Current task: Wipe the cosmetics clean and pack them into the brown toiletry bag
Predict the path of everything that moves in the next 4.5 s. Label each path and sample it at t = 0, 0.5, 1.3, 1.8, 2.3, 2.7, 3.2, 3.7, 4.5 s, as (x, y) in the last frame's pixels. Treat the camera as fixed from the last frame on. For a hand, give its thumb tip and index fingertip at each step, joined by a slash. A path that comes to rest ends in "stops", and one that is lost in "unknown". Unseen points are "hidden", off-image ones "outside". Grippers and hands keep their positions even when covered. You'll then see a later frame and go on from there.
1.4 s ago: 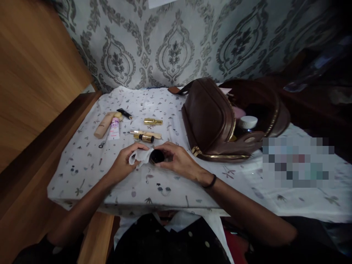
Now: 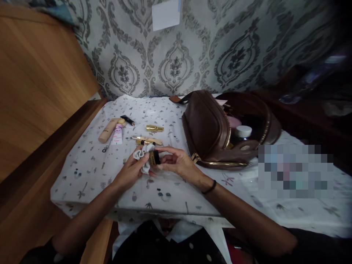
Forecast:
small amber jar with black lid: (155, 158) (159, 160) (155, 161) (156, 159) (215, 147) (313, 100) hidden hidden hidden
white wipe: (144, 158) (147, 163) (146, 156) (143, 161) (176, 156) (213, 150) (220, 147) (218, 149) (219, 150)
left hand: (152, 152)/(153, 151) (156, 162)/(157, 158) (156, 152)/(152, 154) (156, 149)/(155, 150) unknown
right hand: (157, 168)/(153, 150) (154, 169)/(156, 157) (153, 166)/(154, 156) (157, 168)/(156, 152) (215, 160)/(217, 138) (309, 111)/(316, 87) (249, 128)/(242, 119) (232, 133)/(224, 131) (225, 131)/(221, 134)

